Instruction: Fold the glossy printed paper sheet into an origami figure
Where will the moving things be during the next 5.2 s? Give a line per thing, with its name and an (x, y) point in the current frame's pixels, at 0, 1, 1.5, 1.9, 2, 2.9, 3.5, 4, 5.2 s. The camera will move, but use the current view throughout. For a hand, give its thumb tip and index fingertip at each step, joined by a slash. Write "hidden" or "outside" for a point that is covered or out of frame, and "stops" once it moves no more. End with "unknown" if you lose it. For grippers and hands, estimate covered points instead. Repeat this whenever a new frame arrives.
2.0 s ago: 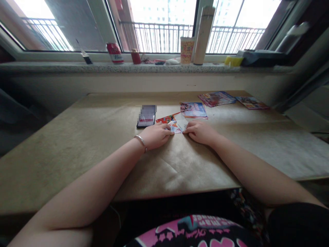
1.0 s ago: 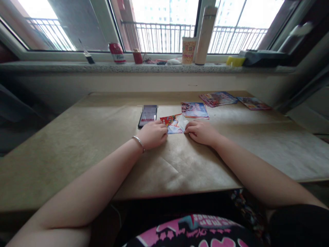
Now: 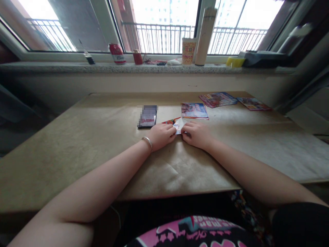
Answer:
right hand: (184, 134)/(182, 135) (191, 131)/(190, 132) (200, 128)/(198, 128) (187, 134)/(188, 133) (185, 134)/(187, 134) (194, 131)/(194, 133) (189, 136)/(189, 137) (193, 128)/(189, 127) (190, 138)/(188, 137)

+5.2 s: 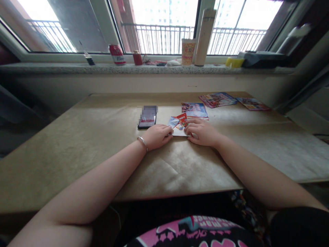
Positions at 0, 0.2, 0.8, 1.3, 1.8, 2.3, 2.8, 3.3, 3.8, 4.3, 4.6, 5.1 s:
glossy printed origami paper: (179, 126) (179, 125) (183, 127) (185, 130) stops
left hand: (172, 137)/(172, 135) (171, 136)/(172, 135) (173, 140)/(177, 134) (173, 141)/(178, 133) (174, 143)/(180, 132) (174, 142)/(180, 134) (174, 142)/(181, 135) (174, 138)/(179, 137) (174, 138)/(179, 137) (176, 142)/(181, 137) stops
right hand: (190, 138)/(187, 137) (190, 136)/(187, 137) (189, 137)/(189, 138) (189, 131)/(190, 133) (191, 130)/(193, 132) (192, 131)/(194, 132) (184, 133)/(186, 132) (185, 132)/(187, 133) (187, 131)/(189, 132) (182, 133)/(186, 133) (186, 132)/(188, 132) (185, 132)/(189, 132)

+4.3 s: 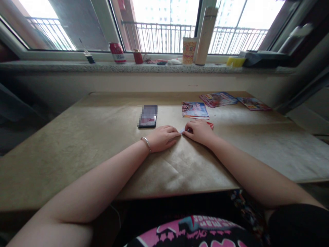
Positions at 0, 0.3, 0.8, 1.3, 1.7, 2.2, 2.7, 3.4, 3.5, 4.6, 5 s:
glossy printed origami paper: (185, 130) (185, 131) (186, 130) (185, 130) (185, 130) (185, 130) (186, 130) (184, 124) (184, 124) (188, 124) (189, 124)
left hand: (176, 142)/(181, 136) (177, 140)/(181, 137) (177, 140)/(181, 136) (177, 138)/(180, 137) (174, 137)/(178, 137) (170, 136)/(175, 137) (175, 140)/(181, 134) (177, 145)/(180, 139) stops
right hand: (183, 132)/(186, 132) (186, 131)/(189, 132) (186, 131)/(190, 132) (186, 131)/(189, 132) (186, 131)/(189, 132) (186, 131)/(189, 132) (186, 131)/(189, 131) (185, 134)/(183, 135) (185, 134)/(183, 135) (196, 128)/(194, 131) (202, 126)/(200, 129)

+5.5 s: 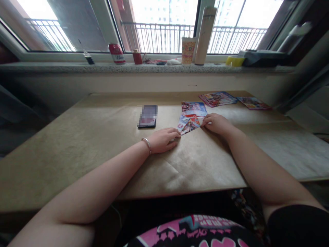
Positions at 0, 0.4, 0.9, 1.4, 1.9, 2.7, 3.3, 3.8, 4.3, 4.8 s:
glossy printed origami paper: (189, 123) (182, 125) (181, 126) (180, 126) (186, 127) (181, 128) (181, 126) (184, 126) (184, 128) (181, 133)
left hand: (176, 144)/(181, 139) (175, 137)/(176, 136) (177, 136)/(175, 135) (176, 134)/(175, 135) (172, 132)/(171, 133) (174, 134)/(172, 135) (171, 133)/(169, 135) (170, 134)/(168, 136) (174, 139)/(172, 140) (175, 139)/(180, 132)
right hand: (205, 124)/(201, 127) (190, 132)/(185, 129) (184, 133)/(183, 133) (180, 134)/(180, 136) (192, 129)/(191, 130) (184, 133)/(183, 134) (191, 131)/(188, 131) (198, 127)/(197, 127) (190, 129)/(189, 127) (188, 134)/(183, 128)

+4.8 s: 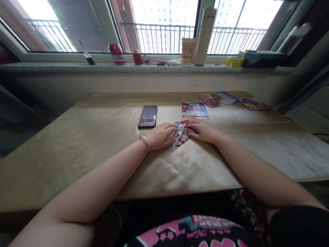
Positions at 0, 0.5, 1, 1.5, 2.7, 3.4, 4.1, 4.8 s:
left hand: (175, 139)/(180, 132) (176, 141)/(177, 129) (175, 139)/(175, 127) (175, 139)/(174, 125) (172, 131)/(177, 127) (175, 141)/(179, 131) stops
right hand: (188, 134)/(183, 128) (189, 131)/(183, 127) (192, 126)/(193, 133) (189, 141)/(190, 136) (189, 138)/(186, 127) (188, 143)/(185, 124) (191, 132)/(191, 133) (189, 139)/(185, 125)

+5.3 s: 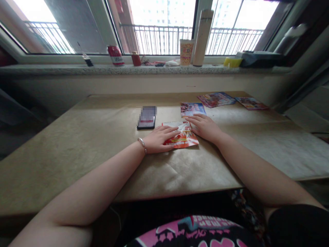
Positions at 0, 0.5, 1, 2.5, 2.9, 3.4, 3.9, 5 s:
glossy printed origami paper: (182, 135) (177, 133) (177, 131) (176, 127) stops
left hand: (174, 147)/(181, 134) (177, 151)/(179, 132) (175, 153)/(181, 131) (172, 133)/(173, 132) (171, 132)/(171, 132) (170, 130)/(168, 133) (171, 133)/(173, 134) (172, 134)/(173, 132)
right hand: (191, 129)/(185, 119) (188, 138)/(184, 134) (190, 137)/(185, 132) (187, 138)/(185, 137) (185, 137)/(181, 132) (184, 136)/(180, 134) (185, 134)/(181, 134) (185, 133)/(180, 131)

